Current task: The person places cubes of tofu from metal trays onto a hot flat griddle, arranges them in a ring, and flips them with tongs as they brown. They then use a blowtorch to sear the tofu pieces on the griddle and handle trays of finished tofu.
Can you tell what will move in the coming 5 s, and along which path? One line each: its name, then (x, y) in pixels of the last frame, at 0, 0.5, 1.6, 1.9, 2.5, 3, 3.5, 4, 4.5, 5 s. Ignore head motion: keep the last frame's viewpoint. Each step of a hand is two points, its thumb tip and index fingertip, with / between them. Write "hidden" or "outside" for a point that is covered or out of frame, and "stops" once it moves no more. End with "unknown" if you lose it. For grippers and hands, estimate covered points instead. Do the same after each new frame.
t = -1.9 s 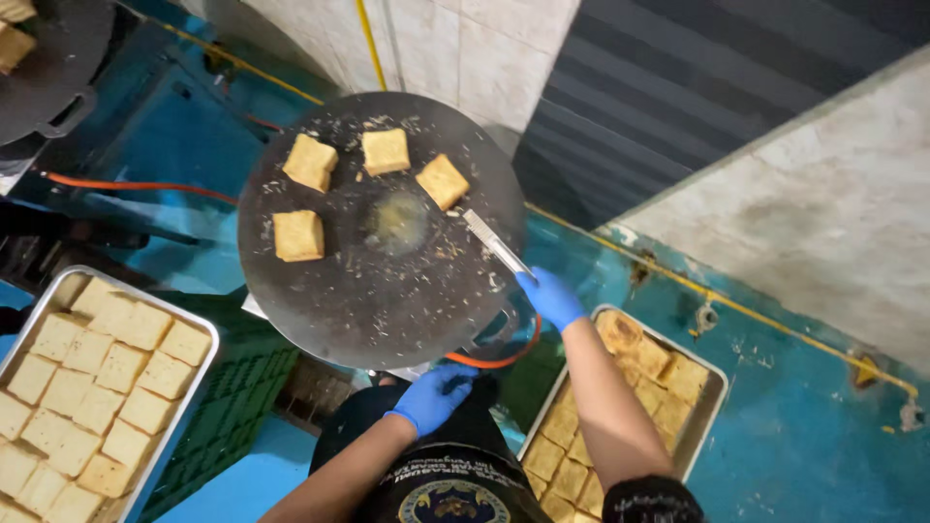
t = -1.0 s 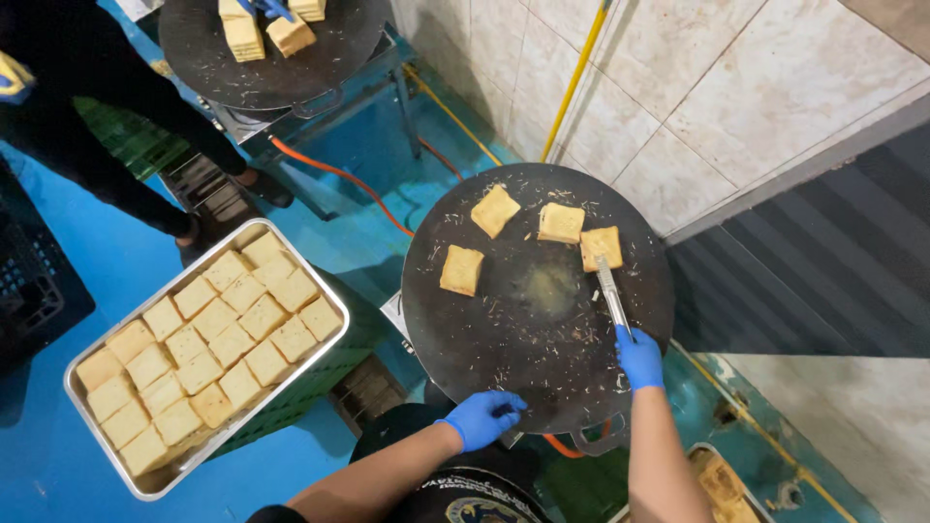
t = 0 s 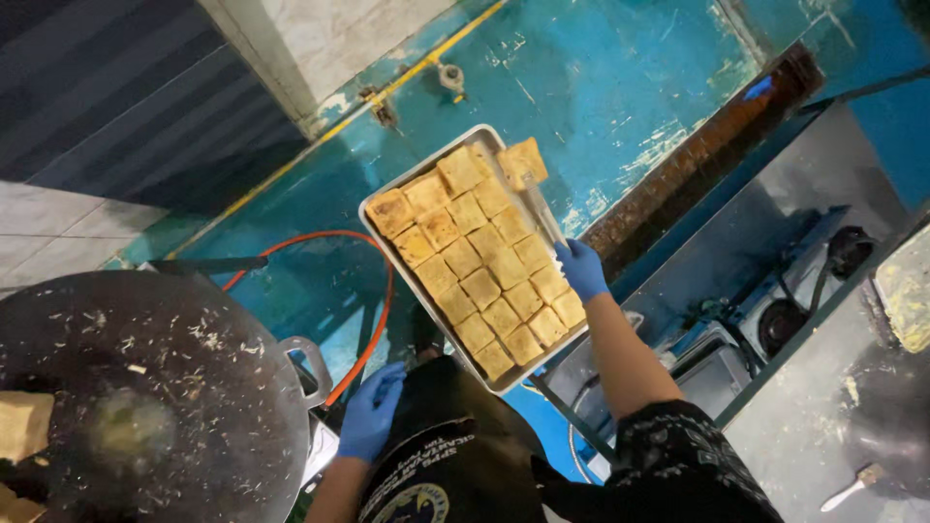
metal tongs: (543, 212) (514, 198) (532, 194) (528, 190) (532, 190) (552, 167) (288, 389) (222, 485) (206, 491) (435, 321)
browned tofu cube: (522, 163) (490, 155) stops
browned tofu cube: (20, 424) (20, 424) (20, 424) (20, 424) (20, 424) (20, 424) (20, 424) (122, 513) (144, 499) (395, 292)
left hand: (398, 386)/(399, 368) (400, 408)/(399, 389) (410, 397)/(408, 377) (412, 398)/(409, 380) (411, 396)/(408, 378) (422, 377)/(416, 360) (327, 418)/(330, 417) (114, 522)/(74, 516) (129, 511)/(126, 488) (334, 440)/(340, 433)
right hand: (550, 233)/(551, 232) (518, 208)/(520, 213) (538, 207)/(553, 194) (537, 204)/(545, 188) (539, 206)/(549, 186) (548, 187)/(561, 179) (330, 382)/(342, 381) (243, 498)/(260, 485) (218, 506)/(227, 487) (444, 347)/(450, 332)

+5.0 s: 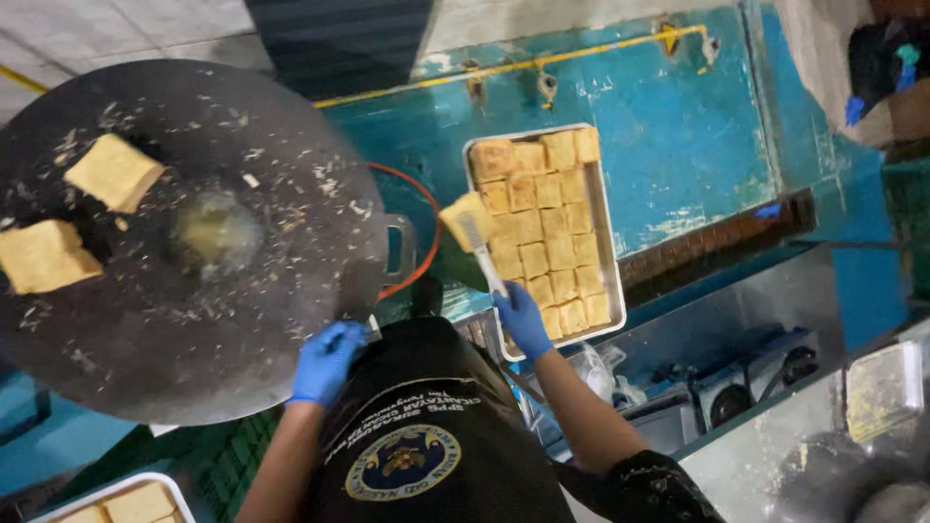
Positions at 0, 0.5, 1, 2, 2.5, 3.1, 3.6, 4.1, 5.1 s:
metal tongs: (487, 264) (496, 227) (502, 237) (501, 248) (281, 283) (116, 322) (113, 303) (103, 291) (461, 274)
browned tofu cube: (469, 221) (492, 195) stops
browned tofu cube: (46, 256) (46, 256) (46, 256) (46, 256) (46, 256) (46, 256) (15, 228) (30, 220) (419, 240)
left hand: (357, 332)/(363, 329) (409, 340)/(410, 331) (415, 341)/(416, 332) (400, 346)/(401, 337) (317, 352)/(317, 346) (239, 412)/(240, 406) outside (24, 218)/outside (324, 315)/(327, 297)
right hand: (489, 289)/(492, 280) (488, 226)/(482, 241) (495, 236)/(491, 243) (493, 253)/(497, 257) (292, 296)/(299, 305) (89, 335)/(107, 340) (101, 321)/(115, 330) (96, 313)/(112, 309) (476, 305)/(471, 287)

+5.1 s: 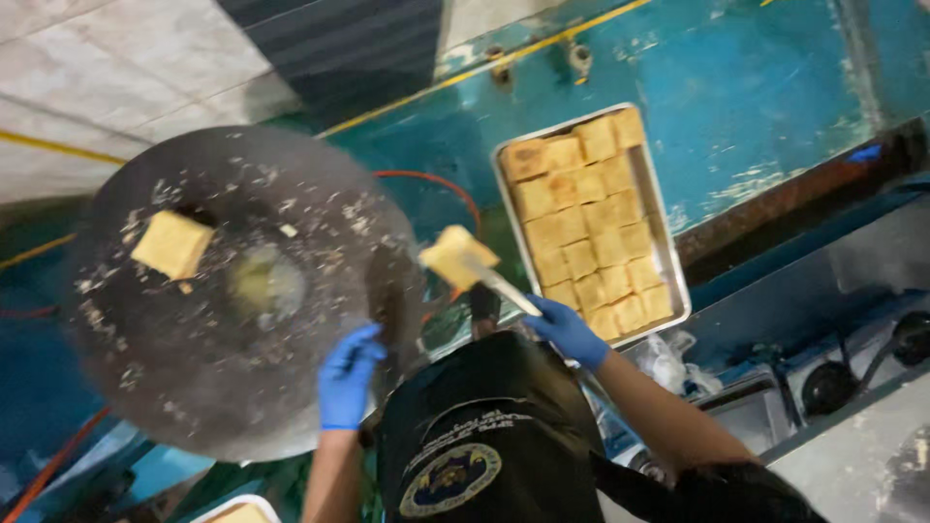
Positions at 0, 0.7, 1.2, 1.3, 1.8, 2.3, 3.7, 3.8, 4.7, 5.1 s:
metal tongs: (504, 288) (587, 230) (602, 254) (597, 253) (559, 233) (260, 199) (394, 251) (474, 252) (594, 222) (615, 237)
browned tofu cube: (458, 259) (569, 191) stops
browned tofu cube: (171, 244) (171, 244) (171, 244) (171, 244) (171, 244) (171, 244) (337, 239) (432, 223) (608, 186) (605, 184)
left hand: (373, 348)/(374, 330) (489, 352)/(492, 336) (505, 343)/(509, 326) (508, 341)/(512, 324) (476, 340)/(480, 328) (304, 337)/(299, 317) (343, 390)/(346, 376) (375, 381)/(378, 367) (515, 363)/(515, 344) (530, 359)/(530, 343)
right hand: (523, 320)/(517, 299) (580, 233)/(572, 235) (592, 251)/(586, 259) (585, 247)/(578, 255) (563, 254)/(556, 260) (277, 205)/(292, 198) (426, 272)/(423, 253) (490, 281)/(490, 260) (588, 221)/(581, 228) (610, 233)/(599, 243)

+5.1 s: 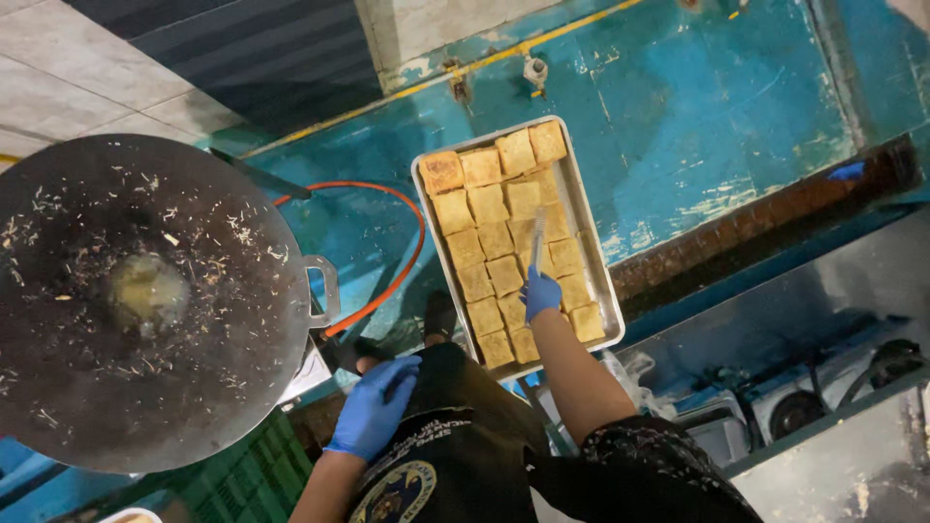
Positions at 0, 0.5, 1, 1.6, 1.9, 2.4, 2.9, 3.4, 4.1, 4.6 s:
metal tongs: (536, 251) (528, 240) (521, 311) hidden hidden hidden hidden hidden hidden hidden
left hand: (411, 380)/(414, 362) (417, 376)/(419, 356) (403, 398)/(403, 378) (309, 449)/(312, 436) outside outside outside outside outside outside/(144, 522)
right hand: (529, 247)/(522, 258) (523, 240)/(524, 246) (526, 319)/(542, 319) (464, 315)/(488, 315) (341, 380)/(358, 372) outside outside outside/(136, 509) outside outside/(116, 513)

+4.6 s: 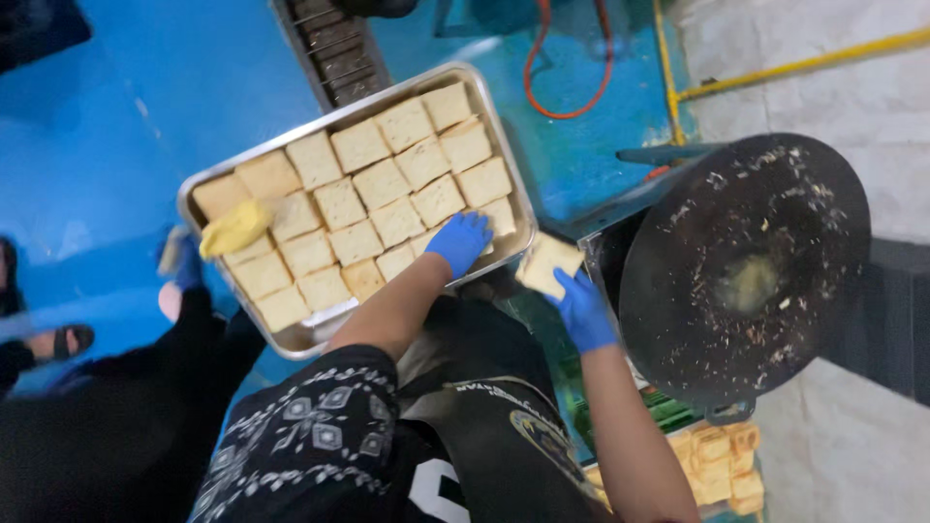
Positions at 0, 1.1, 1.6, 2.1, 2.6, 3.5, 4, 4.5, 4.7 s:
pale tofu cube: (549, 266) (680, 323) (675, 316) (668, 316) (665, 313) (660, 325) (682, 326) (683, 337) (683, 337)
pale tofu cube: (468, 235) (459, 249) (578, 270) (652, 264) (666, 266) (659, 275) (682, 282) stops
left hand: (485, 248)/(495, 230) (454, 251)/(461, 232) (582, 270)/(571, 245) (658, 267)/(658, 234) (653, 290)/(669, 224) (629, 293)/(667, 242) (643, 313)/(668, 269) (434, 304)/(420, 287) (391, 309)/(385, 297)
right hand: (555, 263)/(549, 247) (698, 316)/(700, 303) (646, 338)/(708, 301) (640, 336)/(705, 307) (649, 330)/(702, 300) (650, 344)/(698, 309) (659, 330)/(719, 302) (495, 234)/(495, 210) (476, 179)/(484, 173)

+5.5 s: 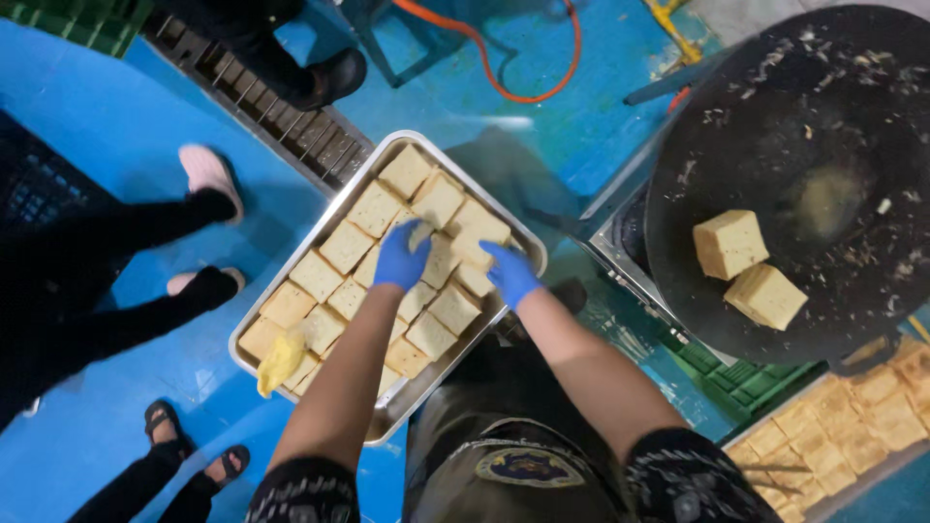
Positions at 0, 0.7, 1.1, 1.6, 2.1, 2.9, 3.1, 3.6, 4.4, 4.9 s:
pale tofu cube: (481, 234) (667, 387) (819, 344) (835, 291) (819, 285) (849, 295) stops
pale tofu cube: (437, 199) (432, 202) (448, 211) (596, 313) (707, 321) (921, 244) (909, 237) stops
left hand: (435, 232)/(423, 207) (461, 212)/(441, 185) (463, 199)/(435, 179) (590, 301)/(587, 290) (710, 309)/(698, 293) (660, 309)/(637, 273) (564, 317)/(530, 302) (516, 361)/(480, 353) (459, 341)/(426, 334) (415, 396)/(396, 387)
right hand: (471, 233)/(483, 230) (688, 406)/(679, 377) (840, 352)/(839, 334) (858, 284)/(851, 272) (819, 310)/(842, 290) (924, 219)/outside (906, 213)/outside (860, 246)/outside (605, 288)/(597, 259) (434, 323)/(449, 271)

